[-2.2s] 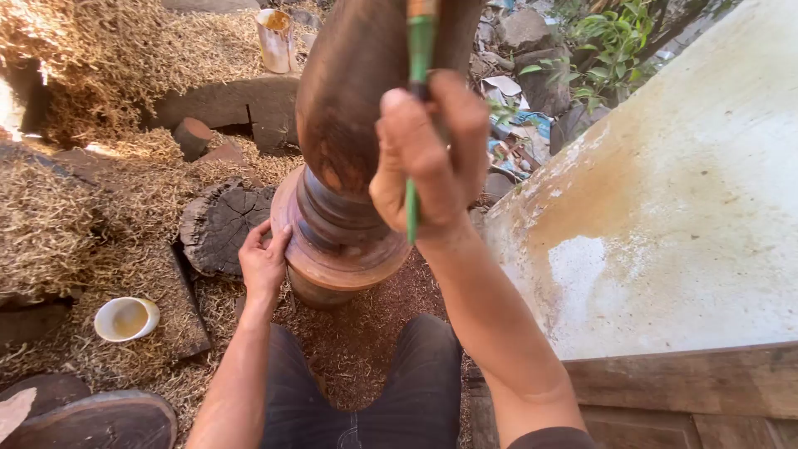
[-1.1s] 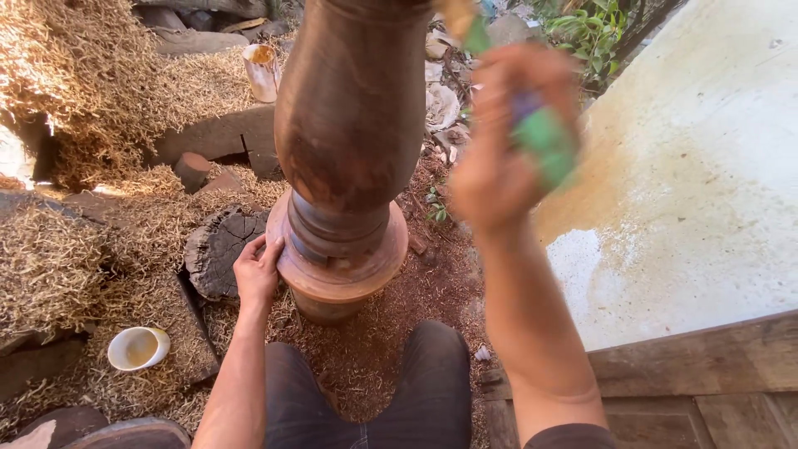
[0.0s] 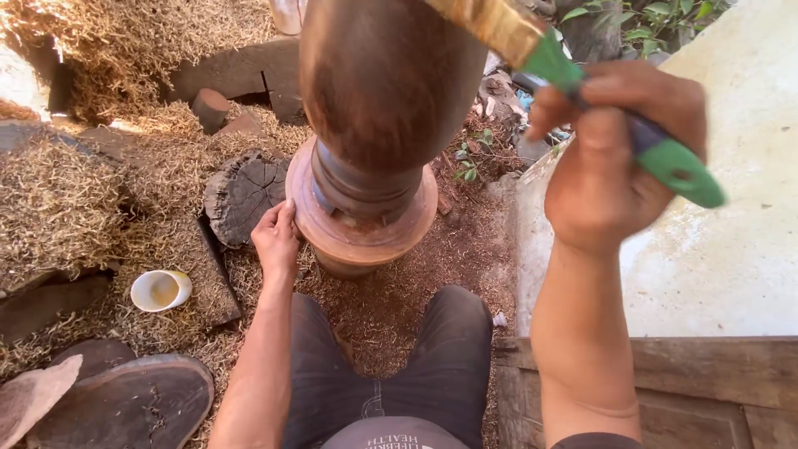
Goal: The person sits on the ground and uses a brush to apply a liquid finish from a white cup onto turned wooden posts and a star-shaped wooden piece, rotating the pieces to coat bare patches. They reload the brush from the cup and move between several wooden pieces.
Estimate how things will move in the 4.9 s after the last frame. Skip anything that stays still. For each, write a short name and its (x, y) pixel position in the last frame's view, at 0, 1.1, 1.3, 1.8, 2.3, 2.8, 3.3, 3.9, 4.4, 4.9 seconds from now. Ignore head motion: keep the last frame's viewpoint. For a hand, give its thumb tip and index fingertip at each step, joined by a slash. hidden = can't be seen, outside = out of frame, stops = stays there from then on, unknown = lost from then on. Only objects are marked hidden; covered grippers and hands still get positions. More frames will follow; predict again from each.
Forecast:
green-handled paintbrush: (567, 81) (602, 227) (510, 217) (487, 203) (499, 190) (387, 342) (402, 301) outside outside outside
white plastic cup: (161, 291) (161, 291) (161, 291) (167, 312) (214, 302) (305, 305) (315, 308) outside (270, 85) (290, 264)
turned wooden post: (380, 112) (327, 145) (327, 145) (327, 145) (327, 145) (327, 145) (327, 145) (327, 145) (327, 145) (383, 92)
left hand: (288, 203)/(293, 201) (221, 328)/(138, 360) (217, 317)/(129, 346) (213, 306)/(149, 313) (273, 301)/(206, 281) (337, 324)/(311, 285) (342, 318)/(316, 258) (406, 81)/outside (330, 153)/(227, 45) (314, 278)/(292, 224)
right hand: (601, 116)/(605, 92) (592, 213)/(578, 175) (502, 193)/(507, 193) (490, 189)/(486, 186) (508, 200)/(505, 186) (397, 376)/(398, 347) (419, 307)/(421, 297) outside unknown

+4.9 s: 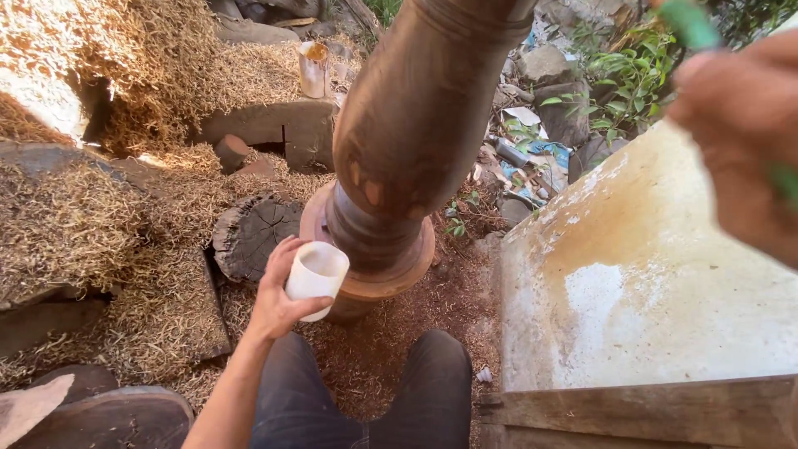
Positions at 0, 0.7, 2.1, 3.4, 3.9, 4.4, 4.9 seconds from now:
green-handled paintbrush: (698, 35) (637, 59) (631, 129) (764, 82) (517, 119) (450, 130) (518, 113)
white plastic cup: (315, 279) (327, 290) (309, 283) (358, 317) (324, 304) stops
turned wooden post: (405, 143) (400, 147) (396, 154) (392, 153) (395, 157) (378, 153) (384, 152)
left hand: (326, 301)/(312, 249) (338, 310)/(322, 252) (314, 302)/(313, 254) (368, 345)/(350, 288) (336, 326)/(312, 271) stops
right hand: (678, 158)/(660, 109) (616, 164)/(630, 138) (617, 177)/(626, 158) (775, 137)/(738, 99) (518, 170)/(532, 145) (452, 182)/(459, 156) (504, 164)/(515, 141)

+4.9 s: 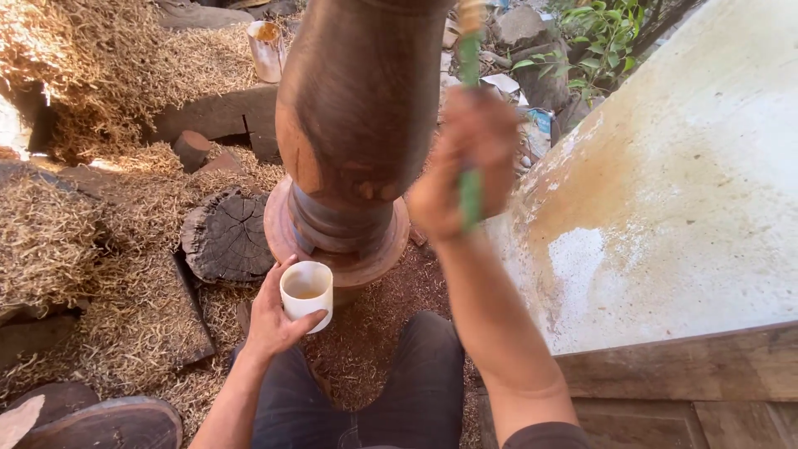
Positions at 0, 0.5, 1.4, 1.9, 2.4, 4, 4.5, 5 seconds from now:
green-handled paintbrush: (469, 77) (545, 85) (499, 60) (597, 48) hidden hidden hidden hidden
white plastic cup: (307, 294) (288, 286) (287, 274) (328, 283) (318, 303) (277, 235) (301, 286) (284, 289)
turned wooden post: (355, 135) (356, 137) (361, 126) (372, 117) (369, 125) (369, 125) (372, 132) (354, 135)
left hand: (322, 312)/(290, 258) (301, 298)/(281, 255) (299, 286)/(282, 242) (343, 303)/(310, 257) (333, 326)/(298, 271) (298, 251)/(270, 202) (316, 296)/(278, 244) (301, 302)/(262, 246)
right hand: (460, 134)/(469, 108) (508, 141)/(524, 110) (503, 130)/(511, 90) (614, 105)/(615, 69) unknown

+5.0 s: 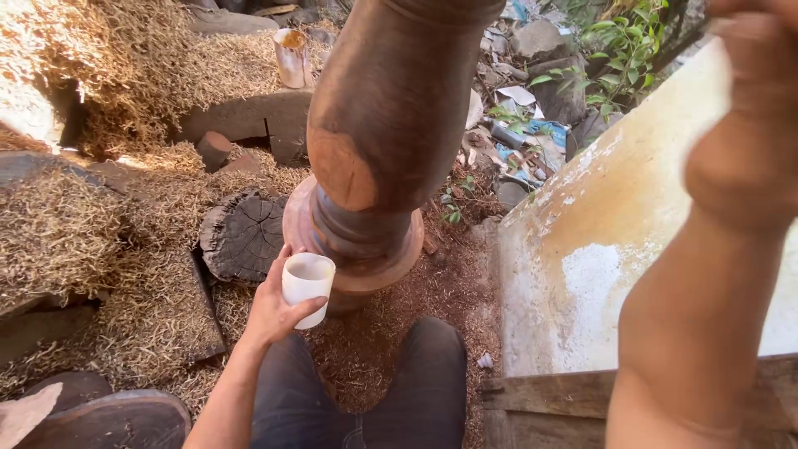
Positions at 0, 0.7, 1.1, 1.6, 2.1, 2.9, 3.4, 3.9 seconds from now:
green-handled paintbrush: hidden (611, 20) (587, 61) (758, 49) (556, 114) (689, 78) (672, 71) (641, 58)
white plastic cup: (307, 288) (298, 292) (299, 292) (332, 298) (348, 304) (323, 301) (329, 303) (336, 300)
left hand: (324, 301)/(287, 244) (315, 305)/(281, 250) (314, 306)/(281, 249) (347, 319)/(313, 260) (360, 320)/(326, 275) (337, 321)/(317, 265) (341, 322)/(319, 271) (348, 320)/(324, 268)

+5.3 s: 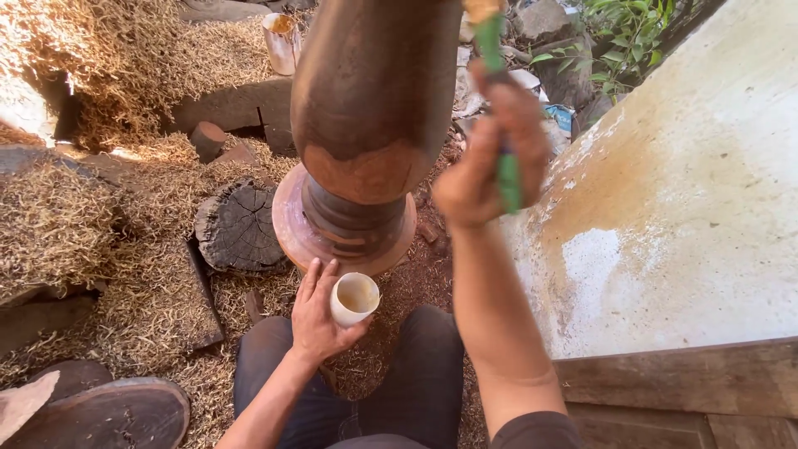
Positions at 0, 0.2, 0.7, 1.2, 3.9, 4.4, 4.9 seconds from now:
green-handled paintbrush: (493, 62) (581, 56) (536, 60) outside (694, 17) (703, 27) (726, 53)
white plastic cup: (354, 299) (355, 300) (396, 308) (360, 306) (236, 298) (300, 299) (296, 300)
turned wooden post: (368, 131) (367, 130) (377, 114) (366, 130) (366, 130) (369, 139) (364, 132)
left hand: (366, 313)/(336, 265) (369, 312)/(340, 269) (402, 323)/(378, 281) (376, 322)/(346, 273) (250, 316)/(213, 259) (307, 322)/(299, 270) (303, 321)/(297, 270)
right hand: (493, 122)/(505, 93) (580, 111)/(593, 78) (529, 112)/(528, 102) (644, 90)/(625, 72) (775, 167)/(792, 156) unknown

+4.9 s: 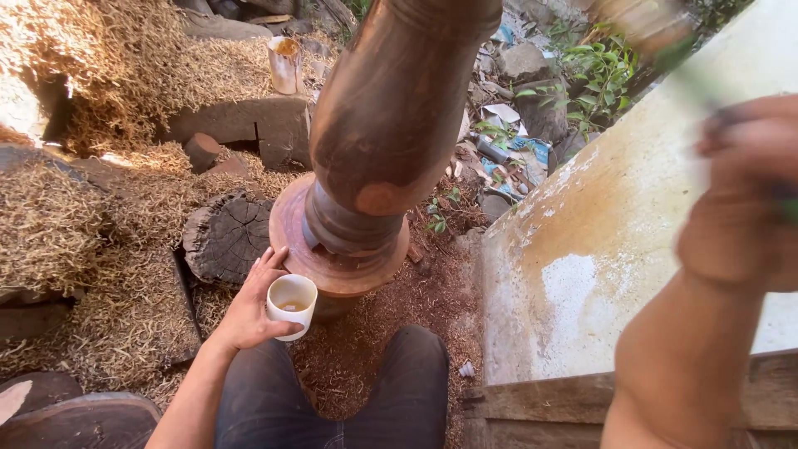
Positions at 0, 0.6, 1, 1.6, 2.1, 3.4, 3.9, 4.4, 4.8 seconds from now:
green-handled paintbrush: (698, 94) (646, 35) (577, 99) (529, 153) (544, 101) hidden hidden (562, 92) (549, 69)
white plastic cup: (291, 306) (295, 307) (318, 321) (322, 323) (321, 316) (343, 322) stops
turned wooden post: (380, 143) (374, 142) (374, 143) (378, 145) (388, 152) (375, 137) (366, 136) (375, 137) (373, 138)
left hand: (296, 328)/(294, 276) (305, 329)/(293, 280) (324, 344)/(310, 294) (328, 345)/(312, 296) (329, 338)/(317, 288) (350, 342)/(331, 298) stops
right hand: (665, 162)/(688, 139) (755, 143)/(732, 120) (574, 165)/(574, 148) (523, 202)/(537, 182) (533, 162)/(553, 141) unknown

